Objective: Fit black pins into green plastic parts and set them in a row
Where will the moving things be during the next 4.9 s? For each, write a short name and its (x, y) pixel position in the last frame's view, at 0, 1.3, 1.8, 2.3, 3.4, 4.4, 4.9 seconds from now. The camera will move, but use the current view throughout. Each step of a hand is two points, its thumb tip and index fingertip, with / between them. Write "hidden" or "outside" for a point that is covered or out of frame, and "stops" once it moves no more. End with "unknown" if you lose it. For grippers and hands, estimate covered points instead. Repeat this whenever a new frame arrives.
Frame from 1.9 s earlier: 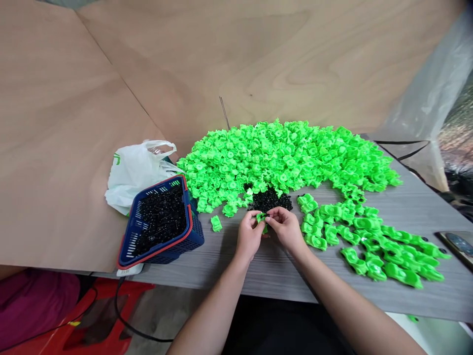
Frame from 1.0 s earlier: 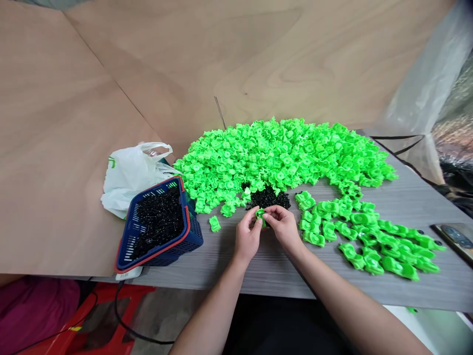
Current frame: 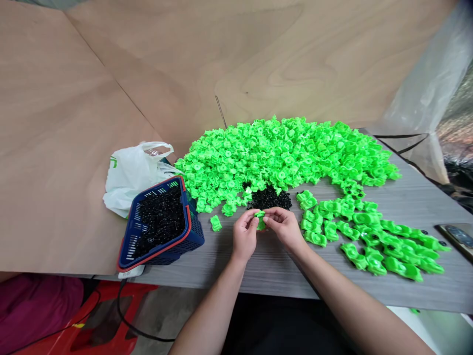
green plastic part: (260, 218) (242, 216) (254, 217) (257, 220) (256, 218) (257, 219) (259, 222)
left hand: (259, 217)/(259, 211) (245, 216)/(240, 214) (260, 220)/(258, 208) (257, 217)/(259, 210) (255, 218)/(257, 211) (256, 219)/(261, 213) (256, 218)/(257, 210)
right hand: (264, 219)/(263, 214) (262, 221)/(259, 223) (263, 219)/(258, 220) (263, 220)/(258, 223) (262, 219)/(261, 220) (260, 218)/(263, 222) (260, 220)/(263, 210)

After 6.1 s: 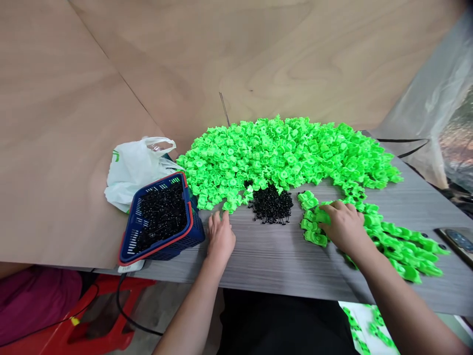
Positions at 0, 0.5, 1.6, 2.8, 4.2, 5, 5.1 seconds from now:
green plastic part: (217, 218) (225, 220) (256, 223) (267, 224) (266, 226) stops
left hand: (228, 225)/(230, 211) (225, 223)/(228, 212) (257, 217)/(256, 212) (266, 222)/(266, 212) (263, 222)/(266, 215) (261, 220)/(263, 214) (259, 220)/(262, 213)
right hand: (324, 220)/(322, 208) (268, 222)/(265, 224) (273, 211)/(271, 206) (270, 222)/(270, 220) (270, 223)/(269, 217) (267, 216)/(265, 217) (271, 214)/(268, 214)

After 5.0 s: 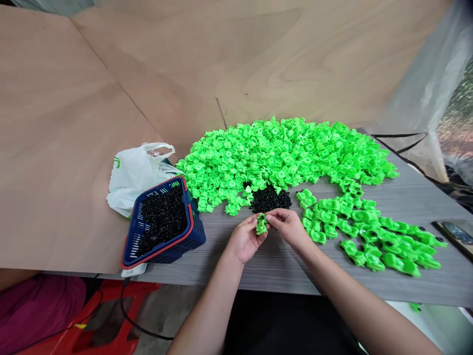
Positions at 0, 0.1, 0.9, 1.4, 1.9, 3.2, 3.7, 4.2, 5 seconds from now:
green plastic part: (261, 224) (261, 224) (248, 227) (256, 224) (259, 224) (262, 223) (257, 219) (267, 221) (352, 214)
left hand: (259, 220)/(261, 214) (257, 220)/(260, 213) (245, 222)/(247, 216) (257, 230)/(255, 212) (260, 228)/(258, 212) (265, 229)/(261, 214) (261, 225)/(255, 213) (260, 230)/(271, 219) (237, 213)/(232, 200)
right hand: (265, 215)/(264, 217) (269, 213)/(266, 214) (265, 226)/(263, 229) (269, 221)/(271, 222) (268, 230)/(262, 232) (270, 230)/(268, 229) (268, 227)/(263, 223) (274, 220)/(268, 223) (339, 211)/(345, 203)

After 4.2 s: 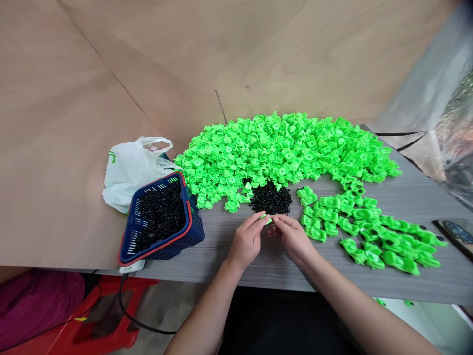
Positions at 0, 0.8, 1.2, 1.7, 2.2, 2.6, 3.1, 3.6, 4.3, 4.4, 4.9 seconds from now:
green plastic part: (267, 219) (354, 213) (363, 216) (369, 223) stops
green plastic part: (232, 204) (232, 206) (233, 206) (233, 207) (232, 207) (232, 205) (239, 206) (239, 209) (245, 210) stops
left hand: (260, 228)/(271, 217) (236, 210)/(231, 197) (238, 209)/(232, 201) (237, 206)/(231, 201) (237, 206)/(233, 204) (235, 210)/(230, 201) (238, 211)/(238, 197) (240, 210)/(239, 206) (243, 207)/(241, 203) stops
right hand: (274, 218)/(268, 221) (340, 210)/(346, 201) (349, 215)/(360, 207) (289, 220)/(289, 220) (289, 216)/(288, 219) (289, 217)/(283, 218) (284, 213)/(277, 213) (284, 214)/(277, 210) (265, 221)/(252, 210) (258, 222)/(245, 210) (255, 217)/(247, 204)

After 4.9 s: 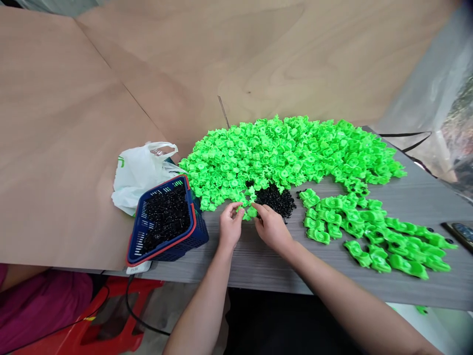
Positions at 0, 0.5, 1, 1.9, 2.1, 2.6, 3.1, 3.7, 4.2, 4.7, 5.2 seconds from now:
green plastic part: (251, 213) (258, 233) stops
green plastic part: (240, 208) (239, 210) (257, 211) (258, 215) (258, 215) (255, 212) (249, 216) (248, 218) (254, 212) (258, 216) (257, 217)
left hand: (244, 208)/(243, 204) (235, 205)/(236, 202) (261, 215)/(259, 200) (259, 209)/(261, 204) (260, 209)/(262, 204) (252, 206)/(255, 202) (253, 214)/(249, 208) (252, 212)/(244, 216) (257, 210)/(256, 202) (257, 209)/(260, 206) (258, 209)/(258, 206)
right hand: (258, 218)/(250, 206) (262, 210)/(264, 208) (265, 207)/(265, 206) (265, 213)/(262, 211) (264, 212)/(264, 212) (266, 211)/(268, 213) (272, 220)/(270, 222) (271, 216)/(269, 218) (269, 210)/(266, 209) (263, 214)/(259, 215) (264, 215)/(258, 216)

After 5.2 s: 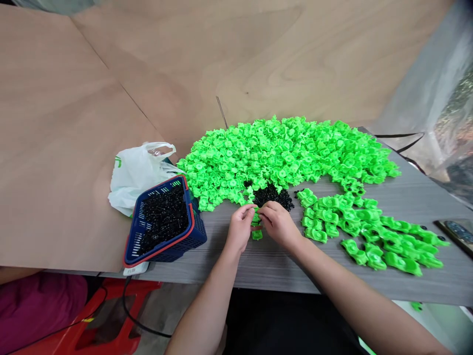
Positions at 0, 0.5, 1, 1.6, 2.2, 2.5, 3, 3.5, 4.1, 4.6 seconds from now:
green plastic part: (256, 217) (257, 215) (259, 215) (294, 209) (318, 207) (322, 210) stops
green plastic part: hidden hidden hidden hidden (237, 203) (239, 204) (249, 211) (257, 218) (262, 220) (262, 221)
left hand: (256, 209)/(257, 206) (256, 209)/(258, 206) (259, 214)/(260, 205) (256, 211)/(254, 210) (242, 209)/(244, 203) (243, 207)/(241, 204) (248, 206)/(247, 200) (263, 219)/(263, 208) (267, 219)/(265, 208) (264, 215)/(265, 210)
right hand: (263, 215)/(256, 215) (261, 214)/(259, 211) (263, 214)/(260, 208) (292, 214)/(293, 205) (311, 207)/(312, 200) (280, 220)/(281, 222) (274, 216)/(275, 219) (272, 213)/(275, 217) (270, 216)/(265, 220) (268, 218)/(264, 220)

